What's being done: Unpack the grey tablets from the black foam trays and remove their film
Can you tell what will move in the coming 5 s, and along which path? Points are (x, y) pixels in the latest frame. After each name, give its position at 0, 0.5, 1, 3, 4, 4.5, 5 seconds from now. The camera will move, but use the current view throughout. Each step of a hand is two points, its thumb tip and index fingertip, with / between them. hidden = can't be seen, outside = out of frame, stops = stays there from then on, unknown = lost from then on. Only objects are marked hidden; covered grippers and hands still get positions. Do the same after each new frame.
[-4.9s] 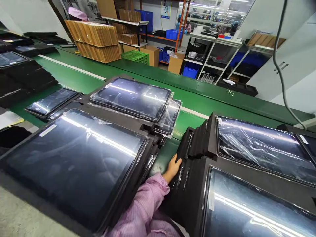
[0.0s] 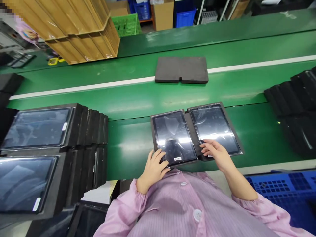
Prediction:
grey tablet with white label: (174, 138) (174, 138) (174, 138) (174, 138) (174, 138) (158, 144) (173, 150)
grey tablet with white label: (215, 130) (215, 130) (215, 130) (215, 130) (216, 132) (177, 139) (174, 146)
clear protective film: (174, 138) (148, 129) (174, 139) (168, 133) (168, 133) hidden hidden
clear protective film: (215, 130) (215, 130) (215, 130) (202, 123) (215, 132) (177, 138) (174, 145)
left hand: (168, 168)/(167, 164) (142, 139)/(143, 144) (162, 164)/(164, 166) (192, 128)/(197, 117) (193, 142)/(204, 141) (159, 140)/(155, 132) unknown
right hand: (204, 144)/(203, 141) (205, 141)/(204, 139) (181, 126)/(183, 121) (235, 146)/(227, 147) (222, 122)/(222, 122) (186, 128)/(188, 127) (179, 136)/(180, 133)

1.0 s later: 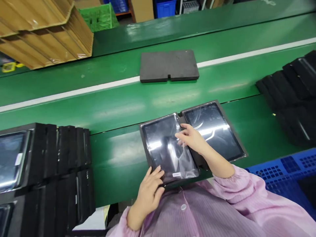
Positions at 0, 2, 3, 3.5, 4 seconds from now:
grey tablet with white label: (168, 150) (168, 150) (168, 150) (152, 158) (170, 167)
grey tablet with white label: (215, 132) (215, 132) (216, 136) (174, 150) (171, 162)
clear protective film: (170, 149) (163, 143) (163, 143) hidden hidden
clear protective film: (215, 132) (199, 127) (214, 135) (174, 148) (171, 160)
left hand: (159, 186)/(162, 186) (189, 134)/(193, 120) (192, 151)/(204, 147) (152, 154)/(147, 144) unknown
right hand: (177, 135)/(177, 127) (238, 150)/(230, 153) (221, 124)/(220, 124) (183, 137)/(184, 134) (176, 150)/(176, 144)

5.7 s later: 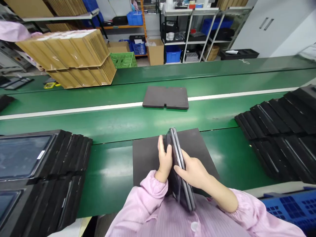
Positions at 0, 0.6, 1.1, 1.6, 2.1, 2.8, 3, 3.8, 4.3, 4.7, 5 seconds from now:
grey tablet with white label: (184, 169) (175, 170) (176, 171) (176, 168) (177, 166) (178, 160) (177, 159) (180, 157) (193, 154) (274, 135) (212, 133)
grey tablet with white label: (178, 170) (170, 169) (171, 169) (171, 167) (171, 166) (174, 163) (173, 162) (172, 161) (177, 159) (190, 159) (205, 189)
left hand: (169, 144)/(163, 136) (165, 134)/(164, 129) (165, 134)/(165, 129) (167, 139)/(165, 129) (168, 139)/(166, 128) (171, 141)/(166, 126) (171, 142)/(166, 129) (178, 163)/(176, 147) (183, 159)/(181, 145) (200, 150)/(196, 140) (202, 148)/(193, 148)
right hand: (177, 168)/(175, 148) (166, 135)/(164, 129) (166, 135)/(166, 129) (167, 141)/(166, 128) (168, 140)/(166, 127) (172, 144)/(169, 126) (173, 154)/(170, 134) (186, 192)/(181, 163) (205, 170)/(205, 151) (302, 168)/outside (257, 179)/(247, 147)

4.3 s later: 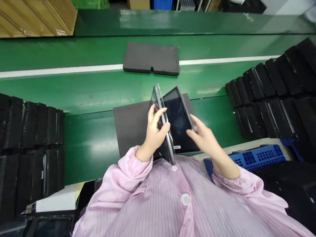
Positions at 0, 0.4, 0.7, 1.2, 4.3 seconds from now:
grey tablet with white label: (179, 120) (270, 90) (213, 89) (174, 99) hidden
grey tablet with white label: (162, 125) (176, 125) (189, 148) (189, 148) hidden
left hand: (167, 124)/(166, 110) (186, 116)/(183, 106) (190, 106)/(180, 110) (159, 112)/(161, 120) unknown
right hand: (190, 133)/(192, 117) (286, 119)/(313, 103) (246, 130)/(241, 100) (212, 159)/(187, 117) (88, 191)/(91, 190)

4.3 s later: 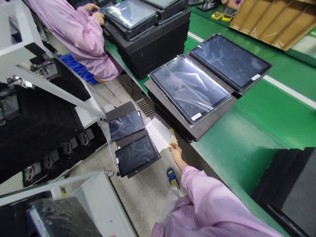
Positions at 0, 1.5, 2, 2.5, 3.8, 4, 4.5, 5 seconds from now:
grey tablet with white label: hidden hidden (105, 218) outside hidden hidden hidden hidden
right hand: (170, 143)/(170, 144) (171, 143)/(171, 143) (159, 179)/(163, 177) unknown

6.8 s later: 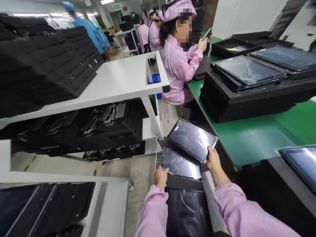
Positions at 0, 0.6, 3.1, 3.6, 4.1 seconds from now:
grey tablet with white label: (193, 140) (180, 141) hidden hidden hidden
dark tablet with glossy screen: (181, 163) (180, 172) hidden hidden hidden
left hand: (167, 169)/(163, 167) (162, 182)/(161, 179) unknown
right hand: (207, 145)/(206, 144) (193, 138)/(193, 139) unknown

